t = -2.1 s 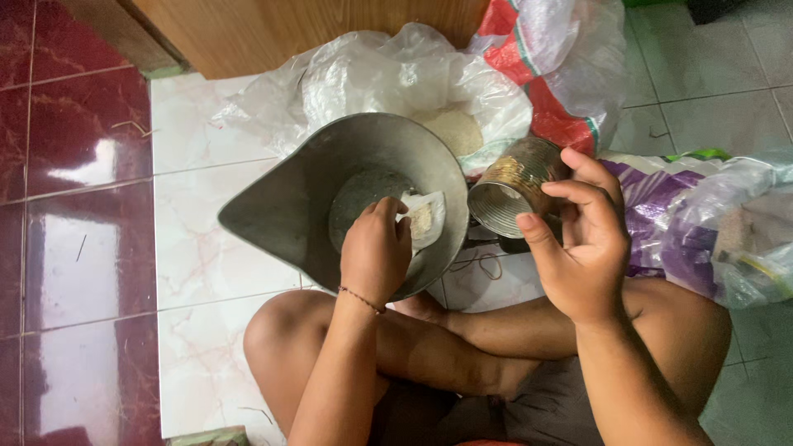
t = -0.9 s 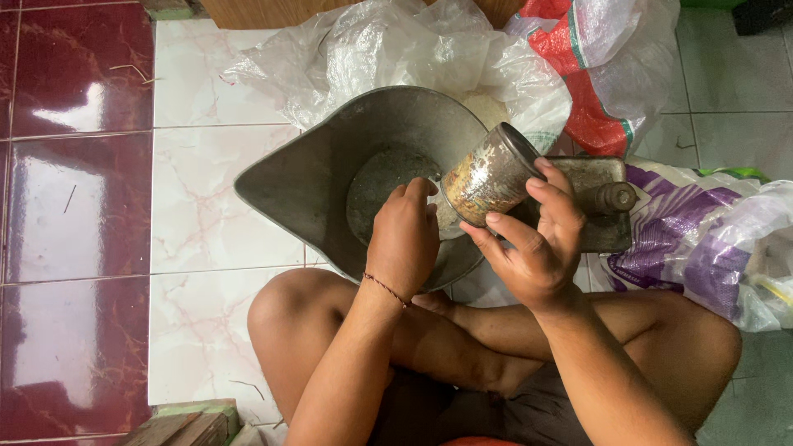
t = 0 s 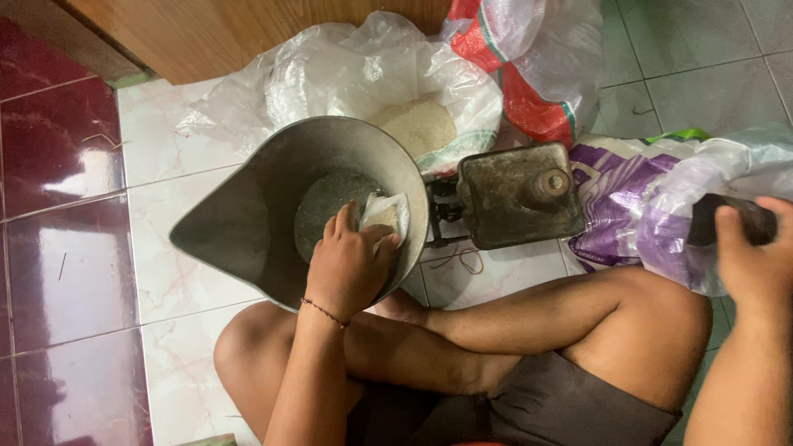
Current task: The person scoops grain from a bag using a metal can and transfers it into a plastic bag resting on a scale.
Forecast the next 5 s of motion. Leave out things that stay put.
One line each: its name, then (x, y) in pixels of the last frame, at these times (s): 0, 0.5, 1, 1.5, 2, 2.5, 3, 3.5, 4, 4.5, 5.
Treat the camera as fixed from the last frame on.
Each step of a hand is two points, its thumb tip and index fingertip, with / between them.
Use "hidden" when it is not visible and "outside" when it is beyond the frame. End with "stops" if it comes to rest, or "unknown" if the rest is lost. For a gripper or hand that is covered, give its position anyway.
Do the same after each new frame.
rusty metal can: (729, 221) (696, 207) (713, 215) (731, 201) (450, 199) (397, 195) (389, 195) (398, 193) (700, 202) (734, 210) (697, 199)
left hand: (396, 241)/(391, 238) (397, 239)/(394, 215) (383, 236)/(383, 211) (382, 243)/(378, 225) (383, 244)/(369, 210) (381, 249)/(367, 207) (384, 251)/(365, 203) (382, 251)/(370, 204) (387, 247)/(377, 233) (387, 245)/(375, 214) (381, 242)/(374, 213)
right hand: (752, 230)/(764, 224) (684, 209)/(710, 201) (746, 202)/(758, 194) (789, 242)/(759, 202) (451, 238)/(501, 180) (383, 246)/(415, 196) (380, 240)/(396, 207) (386, 242)/(420, 204) (750, 241)/(732, 206) (702, 228)/(744, 194) (674, 215)/(716, 176)

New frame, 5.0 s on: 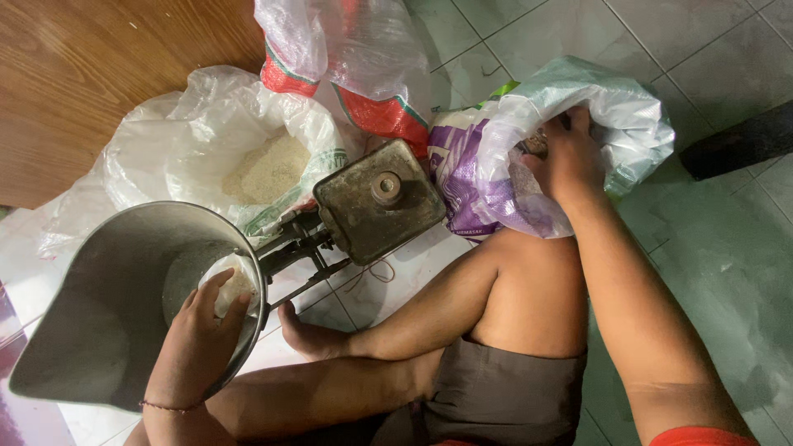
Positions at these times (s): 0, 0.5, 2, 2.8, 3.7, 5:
rusty metal can: (537, 141) (556, 153) (181, 271) (362, 197) (545, 148) (559, 154)
left hand: (244, 301)/(233, 274) (248, 301)/(236, 274) (238, 315)/(203, 270) (231, 325)/(204, 274) (248, 303)/(211, 265) (241, 306)/(200, 267)
right hand: (525, 162)/(543, 115) (559, 162)/(570, 132) (203, 314)/(184, 272) (379, 228)/(394, 174) (547, 153)/(553, 131) (580, 150)/(585, 141)

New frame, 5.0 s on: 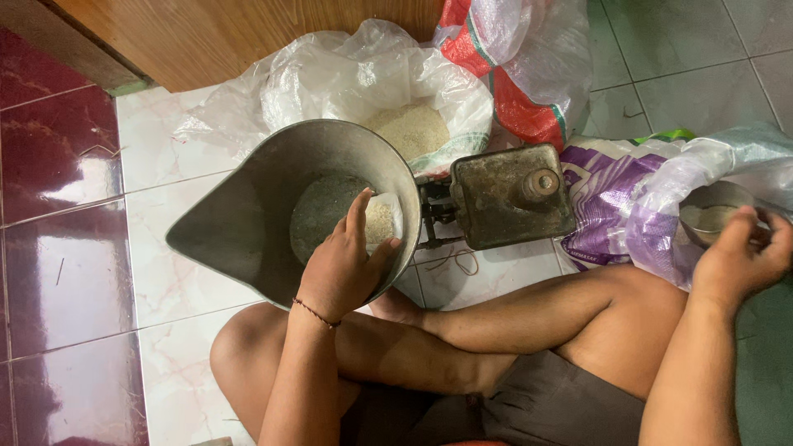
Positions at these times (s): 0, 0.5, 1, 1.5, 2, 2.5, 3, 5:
rusty metal can: (719, 213) (672, 192) (427, 182) (401, 179) (403, 177) (404, 176) (401, 178) (722, 211)
left hand: (394, 242)/(365, 193) (371, 227)/(359, 205) (365, 227)/(352, 216) (365, 228)/(352, 219) (361, 225)/(352, 220) (363, 225)/(352, 221) (363, 227)/(353, 221) (387, 237)/(371, 220)
right hand: (748, 216)/(755, 209) (719, 213)/(697, 189) (420, 222)/(463, 174) (391, 222)/(429, 179) (395, 224)/(419, 186) (394, 223)/(417, 187) (390, 225)/(416, 190) (717, 211)/(722, 206)

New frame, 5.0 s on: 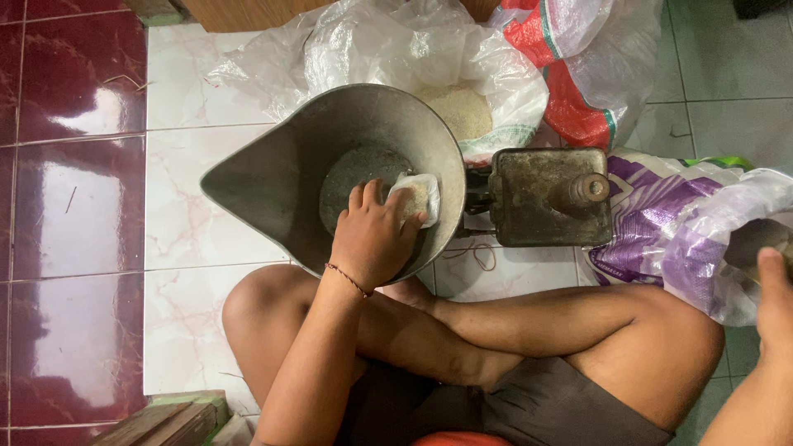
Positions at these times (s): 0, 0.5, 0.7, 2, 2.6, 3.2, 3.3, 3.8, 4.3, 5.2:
rusty metal can: (761, 248) (745, 232) (736, 234) (702, 217) (499, 166) (470, 152) stops
left hand: (422, 218)/(406, 199) (425, 220)/(415, 199) (427, 221)/(417, 199) (427, 211)/(423, 200) (398, 199)/(396, 189) stops
right hand: (757, 247)/(761, 242) (725, 239)/(764, 217) (730, 242)/(742, 228) (730, 257)/(770, 234) (489, 195)/(542, 163) (460, 187)/(497, 159) (459, 189)/(495, 161) (453, 196)/(491, 166) stops

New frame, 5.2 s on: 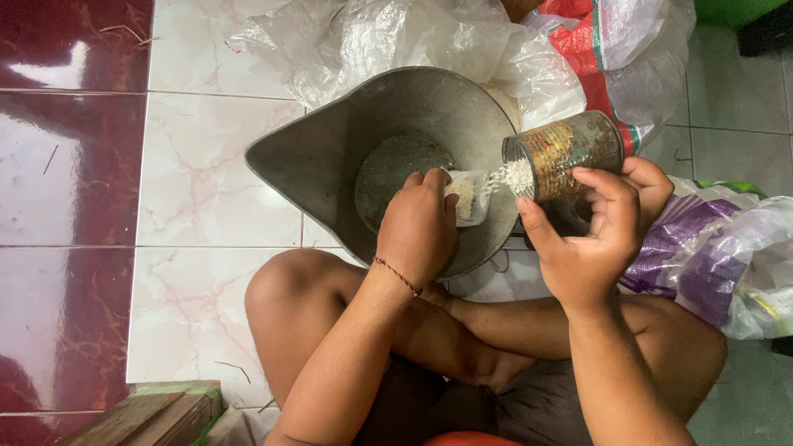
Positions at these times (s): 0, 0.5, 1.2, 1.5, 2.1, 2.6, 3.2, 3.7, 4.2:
rusty metal can: (563, 156) (559, 156) (558, 159) (561, 160) (582, 170) (774, 250) (756, 283) (763, 279) (767, 282)
left hand: (450, 200)/(444, 190) (448, 199)/(443, 191) (449, 200)/(444, 191) (448, 201)/(443, 192) (454, 209)/(445, 184) (474, 220)/(470, 206) (484, 221)/(480, 185) (488, 221)/(483, 184) (489, 222)/(477, 194)
right hand: (524, 200)/(578, 174) (521, 201)/(580, 178) (519, 203)/(575, 182) (517, 205)/(574, 185) (604, 201)/(637, 178) outside (782, 321)/(773, 302) (780, 305)/(780, 298) (787, 303)/(783, 295)

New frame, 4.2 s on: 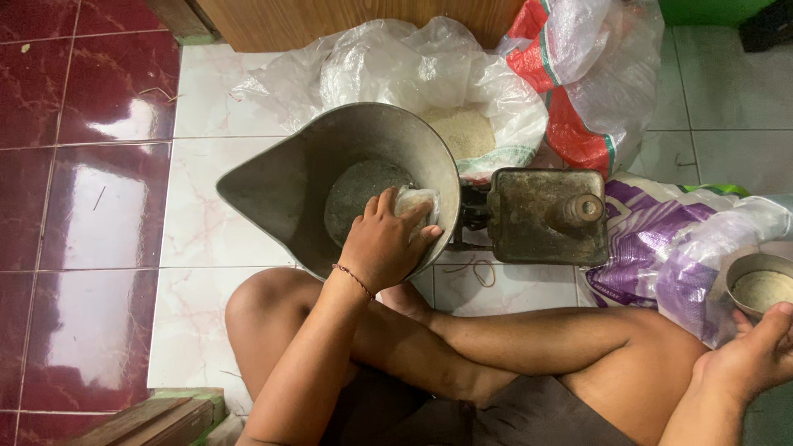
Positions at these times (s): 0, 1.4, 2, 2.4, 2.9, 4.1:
rusty metal can: (760, 285) (760, 280) (753, 277) (753, 277) (754, 274) (720, 262)
right hand: (781, 307)/(780, 298) (776, 304)/outside (770, 297)/outside (768, 296)/outside (751, 282)/(790, 287) (724, 285)/(712, 271)

